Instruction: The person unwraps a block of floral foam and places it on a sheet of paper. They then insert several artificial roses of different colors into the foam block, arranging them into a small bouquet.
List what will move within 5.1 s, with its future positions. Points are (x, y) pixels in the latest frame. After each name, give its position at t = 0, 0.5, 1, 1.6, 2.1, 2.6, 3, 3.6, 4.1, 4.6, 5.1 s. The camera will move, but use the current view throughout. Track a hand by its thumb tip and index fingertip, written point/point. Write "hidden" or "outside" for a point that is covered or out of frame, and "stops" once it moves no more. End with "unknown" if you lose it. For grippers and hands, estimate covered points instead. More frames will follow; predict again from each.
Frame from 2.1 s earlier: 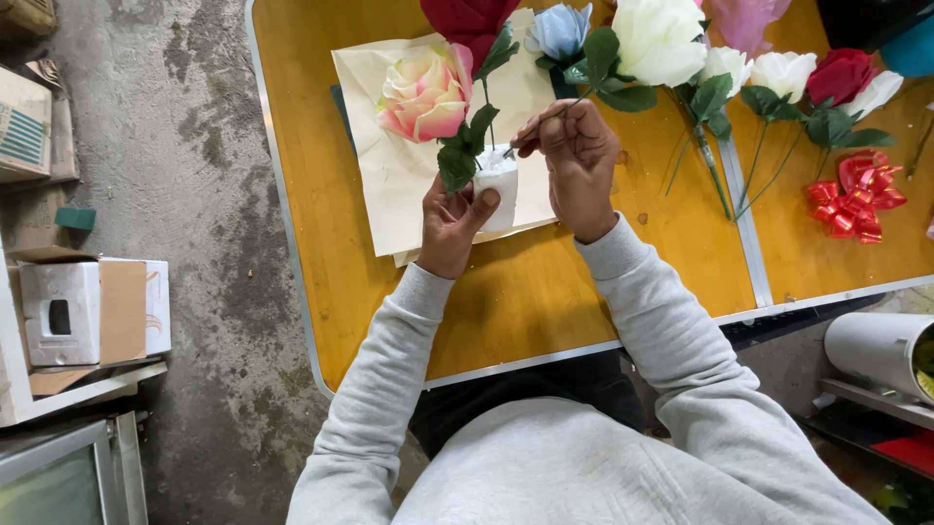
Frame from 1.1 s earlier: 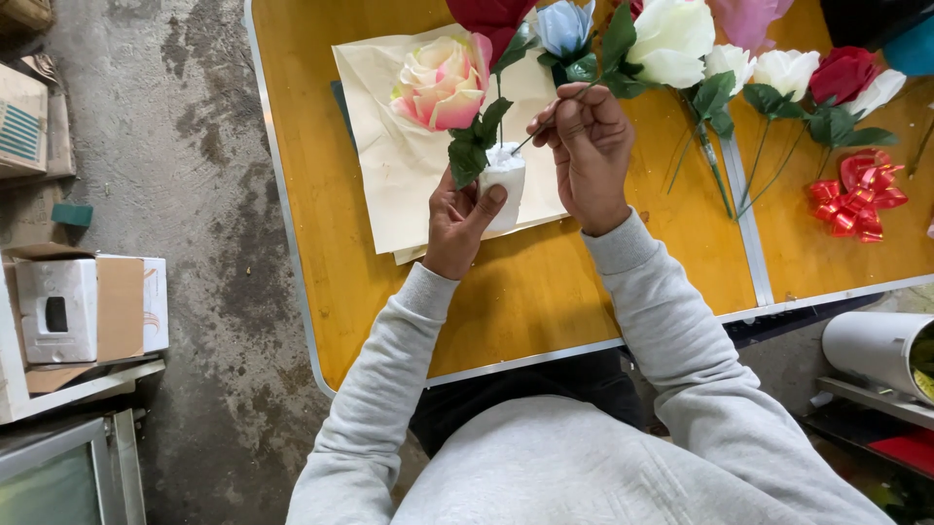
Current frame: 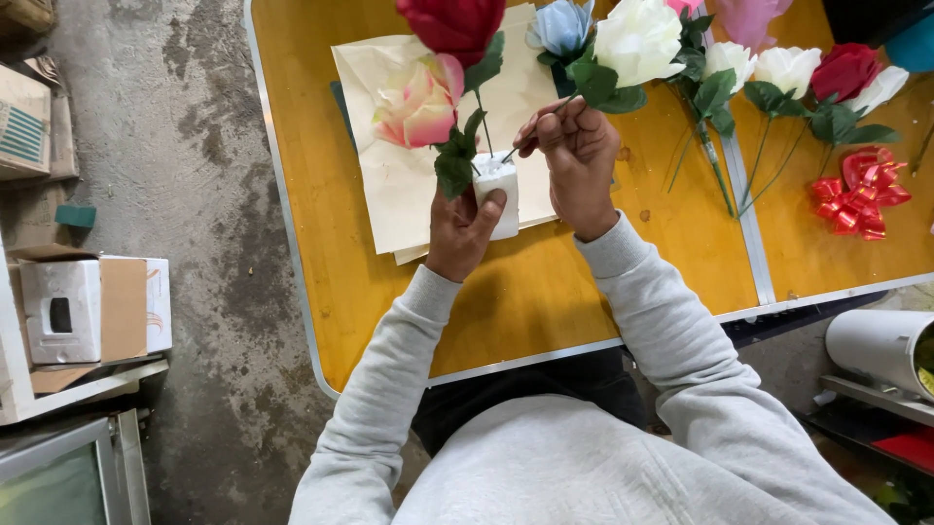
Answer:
white artificial rose: (636, 42) (627, 49) (609, 57) (608, 67) (605, 62) (603, 62) (593, 69) (592, 80) (596, 90) (580, 92) (578, 87)
red artificial rose: (452, 22) (470, 26) (467, 18) (488, 11) (488, 11) (484, 10) (483, 16) (477, 18) (479, 21) (484, 23) (496, 21)
left hand: (498, 193)/(471, 137) (496, 195)/(486, 147) (487, 191)/(479, 142) (495, 189)/(487, 135) (499, 193)/(490, 141) (497, 194)/(491, 148) (494, 192)/(489, 149) (490, 189)/(480, 142) (493, 189)/(482, 142) (497, 186)/(486, 143) (497, 187)/(492, 146)
right hand: (544, 116)/(542, 125) (537, 121)/(534, 124) (524, 126)/(520, 132) (531, 121)/(522, 138) (532, 119)/(521, 132) (535, 117)/(523, 125) (529, 122)/(520, 136) (524, 129)/(518, 143) (524, 134)/(513, 151) (511, 137)/(503, 154) (518, 129)/(513, 147)

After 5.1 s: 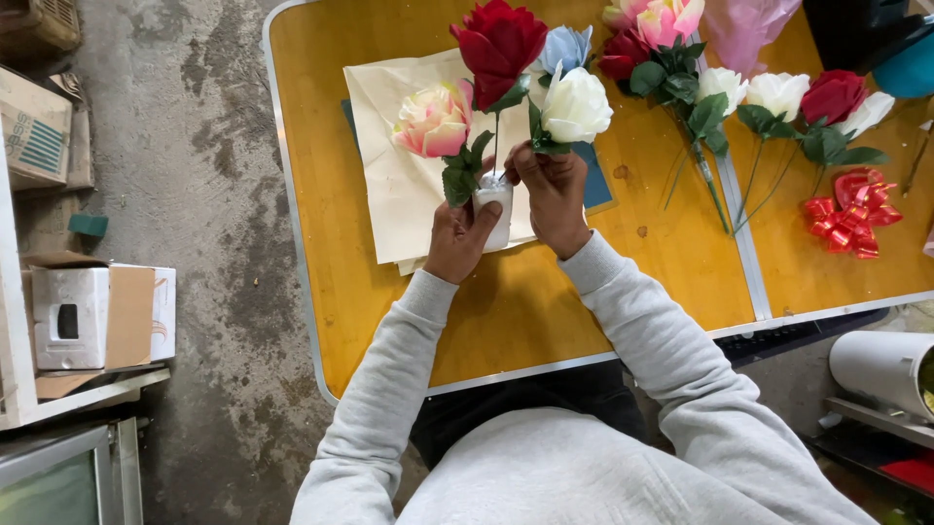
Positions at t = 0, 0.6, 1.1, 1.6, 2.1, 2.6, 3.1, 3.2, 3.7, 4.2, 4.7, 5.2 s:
white foam block: (493, 211) (493, 206) (492, 210) (476, 189) (484, 159) (479, 162) (471, 171) (458, 184) (454, 194) (453, 200) (463, 187) (477, 167)
white artificial rose: (575, 108) (579, 100) (572, 113) (558, 80) (569, 42) (568, 57) (562, 64) (519, 66) (513, 70) (507, 72) (529, 59) (557, 47)
red artificial rose: (498, 47) (491, 39) (504, 45) (442, 25) outside outside (434, 7) (357, 41) (401, 20) (434, 15) (464, 10) outside
pink and yellow artificial rose: (432, 120) (430, 112) (431, 117) (396, 95) (412, 55) (387, 89) (384, 97) (353, 146) (350, 137) (356, 127) (382, 73) (400, 56)
left hand: (498, 201)/(493, 162) (505, 197)/(498, 158) (495, 201)/(492, 159) (478, 182)/(469, 139) (457, 129)/(457, 110) (463, 142)/(454, 126) (421, 132)/(423, 118) (439, 131)/(436, 109) (430, 123)/(431, 112) (439, 120)/(436, 107) (449, 125)/(454, 103) (506, 176)/(486, 115)
right hand: (518, 147)/(513, 164) (518, 142)/(514, 147) (508, 151)/(509, 162) (502, 162)/(493, 135) (488, 176)/(491, 129) (484, 179)/(489, 135) (480, 190)/(482, 140) (467, 205)/(466, 152) (464, 210)/(460, 160) (462, 214)/(456, 166) (471, 196)/(466, 153) (483, 180)/(487, 133)

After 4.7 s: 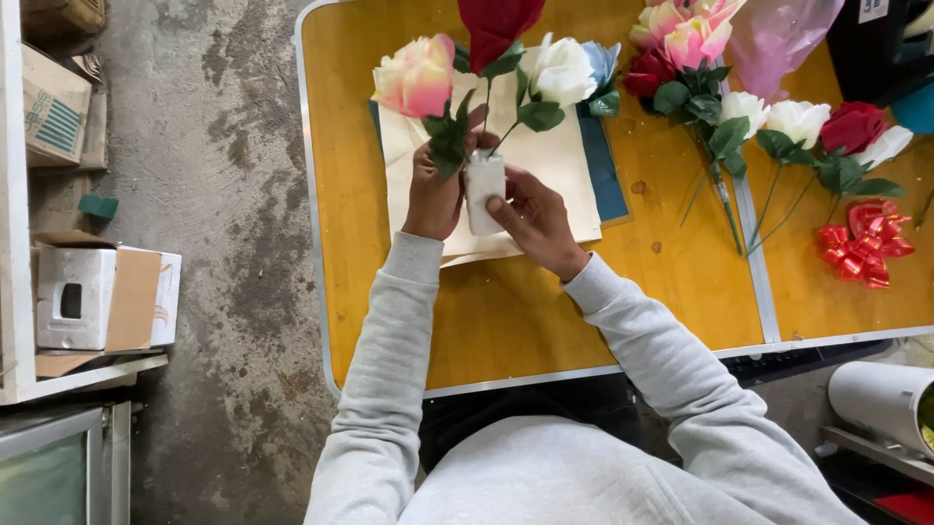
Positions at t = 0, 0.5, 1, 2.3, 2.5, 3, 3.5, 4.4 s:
white foam block: (485, 193) (500, 175) (493, 193) (494, 194) (494, 192) (483, 192) (477, 122) (483, 111)
white artificial rose: (559, 73) (587, 63) (570, 74) (566, 77) (578, 88) (570, 116) outside outside
red artificial rose: (499, 22) (530, 12) (462, 16) (468, 31) (472, 35) (455, 31) outside outside
pink and yellow artificial rose: (414, 77) (433, 61) (409, 91) (420, 98) (420, 107) (386, 115) outside outside
left hand: (476, 132)/(481, 110) (528, 185)/(512, 124) (502, 195)/(482, 137) (507, 195)/(484, 143) (509, 199)/(486, 144) (491, 206)/(476, 139) (466, 133)/(476, 51) (487, 122)/(477, 49)
right hand: (492, 203)/(489, 160) (504, 187)/(511, 142) (554, 160)/(535, 130) (550, 151)/(549, 150) (551, 157)/(590, 127) (622, 179)/(617, 128) outside (582, 17)/outside

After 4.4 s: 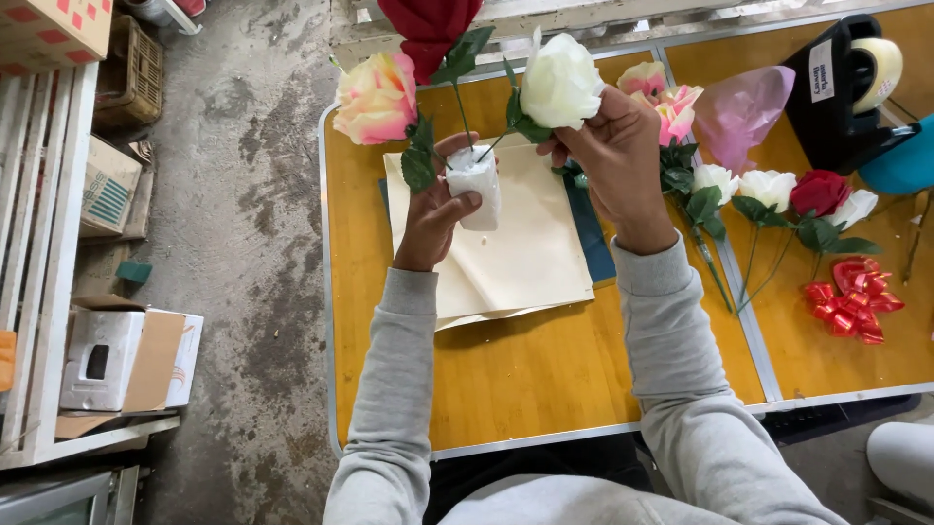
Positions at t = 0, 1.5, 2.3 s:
white foam block: (474, 187) (476, 268) (471, 214)
white artificial rose: (560, 83) (457, 201) (559, 242)
red artificial rose: (429, 22) (538, 64) (505, 96)
pink and yellow artificial rose: (375, 99) (467, 94) (410, 128)
left hand: (478, 197)/(468, 137) (442, 219)/(464, 182) (454, 235)/(478, 187)
right hand: (551, 113)/(547, 96) (512, 193)/(503, 153) (592, 108)/(565, 93)

